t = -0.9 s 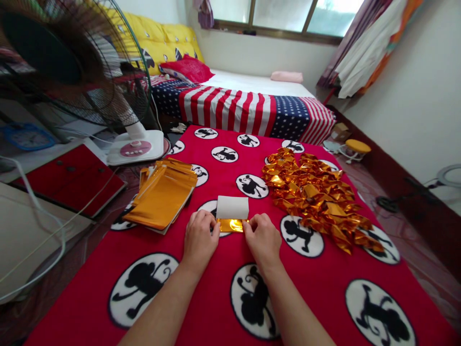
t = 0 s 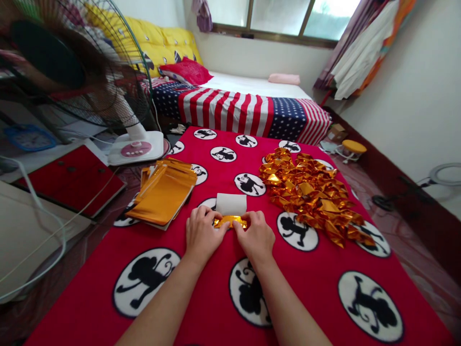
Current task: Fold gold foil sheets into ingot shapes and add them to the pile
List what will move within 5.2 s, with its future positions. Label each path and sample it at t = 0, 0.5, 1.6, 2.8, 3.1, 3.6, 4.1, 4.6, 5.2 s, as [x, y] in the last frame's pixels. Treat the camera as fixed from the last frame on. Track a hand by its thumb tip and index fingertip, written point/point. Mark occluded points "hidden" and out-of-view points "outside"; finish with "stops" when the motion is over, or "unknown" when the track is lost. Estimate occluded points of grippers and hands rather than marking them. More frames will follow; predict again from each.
gold foil sheet with grey backing: [231, 212] [231, 213] [231, 212] [230, 214] [230, 214] [232, 212] [233, 218] [235, 226] [235, 234]
left hand: [226, 223]/[221, 219] [221, 224]/[220, 219] [226, 217]/[218, 223] [219, 219]/[222, 216] [211, 225]/[223, 216] [215, 214]/[217, 216] [225, 216]/[225, 217] [231, 217]/[230, 219] [229, 217]/[231, 223]
right hand: [238, 220]/[244, 220] [243, 225]/[244, 220] [234, 216]/[245, 217] [248, 224]/[244, 218] [244, 231]/[242, 217] [246, 222]/[244, 219] [247, 221]/[249, 231] [243, 223]/[243, 228] [241, 224]/[240, 226]

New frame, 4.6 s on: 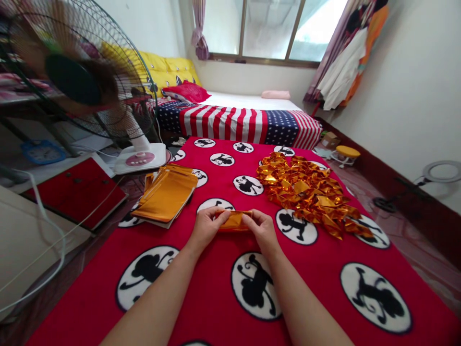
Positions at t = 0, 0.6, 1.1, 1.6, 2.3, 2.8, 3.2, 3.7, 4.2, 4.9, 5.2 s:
left hand: [231, 212]/[230, 216] [229, 212]/[231, 219] [223, 207]/[223, 204] [222, 208]/[220, 201] [226, 212]/[225, 199] [229, 222]/[229, 207] [230, 219]/[228, 207] [231, 218]/[230, 211] [230, 218]/[232, 213] [234, 224]/[235, 215] [232, 219]/[234, 217]
right hand: [242, 217]/[243, 222] [241, 218]/[240, 221] [251, 211]/[250, 213] [255, 209]/[254, 207] [249, 217]/[247, 213] [244, 220]/[245, 211] [242, 221]/[242, 211] [244, 220]/[242, 214] [244, 219]/[242, 218] [242, 223]/[241, 216] [245, 219]/[241, 219]

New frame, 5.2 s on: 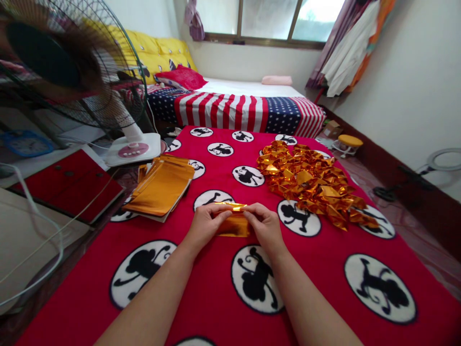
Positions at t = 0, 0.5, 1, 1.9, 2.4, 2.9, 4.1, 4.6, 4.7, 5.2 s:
left hand: [231, 212]/[234, 210] [228, 210]/[228, 208] [229, 210]/[231, 211] [229, 208]/[231, 210] [228, 208]/[228, 209] [227, 208]/[225, 208] stops
right hand: [245, 212]/[241, 211] [247, 211]/[244, 211] [246, 211]/[246, 207] [245, 211]/[248, 210] [248, 209]/[249, 212] [248, 209]/[249, 213] [248, 210]/[250, 210] [249, 209]/[255, 209] stops

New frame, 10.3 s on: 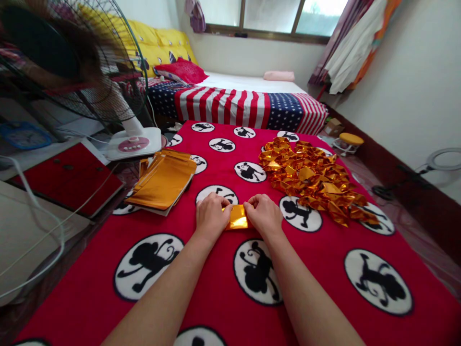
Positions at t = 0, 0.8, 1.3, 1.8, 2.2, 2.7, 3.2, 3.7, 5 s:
gold foil sheet with grey backing: [237, 217] [239, 218] [237, 218] [236, 218] [230, 220] [235, 219] [231, 210] [234, 218] [240, 208]
left hand: [230, 205]/[229, 207] [236, 209]/[230, 207] [226, 210]/[229, 207] [230, 206]/[229, 207] [229, 206]/[229, 207] [230, 206]/[228, 208] [252, 223]/[257, 209] [226, 206]/[228, 198] [227, 196]/[227, 197]
right hand: [248, 203]/[250, 205] [247, 208]/[250, 205] [253, 210]/[251, 206] [246, 203]/[251, 203] [235, 213]/[232, 214] [247, 224]/[243, 209] [247, 226]/[244, 208] [248, 224]/[243, 209] [253, 200]/[252, 201]

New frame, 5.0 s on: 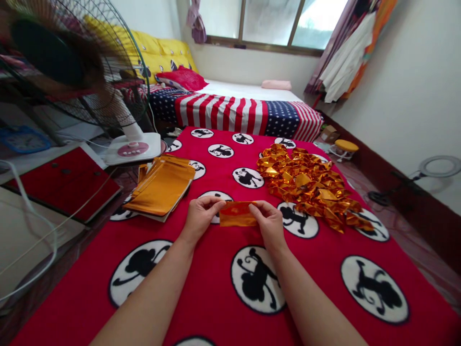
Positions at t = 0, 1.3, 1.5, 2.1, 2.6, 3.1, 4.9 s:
gold foil sheet with grey backing: [238, 214] [236, 221] [233, 224] [231, 224] [230, 224] [231, 224] [227, 211]
left hand: [225, 202]/[225, 203] [222, 203]/[222, 210] [221, 207]/[219, 211] [221, 208]/[218, 209] [220, 209]/[224, 210] [226, 210]/[224, 213] [219, 208]/[213, 220]
right hand: [250, 207]/[250, 207] [249, 210]/[248, 211] [248, 213]/[244, 214] [248, 216]/[246, 210] [242, 216]/[241, 215] [241, 217]/[241, 215] [251, 215]/[251, 209]

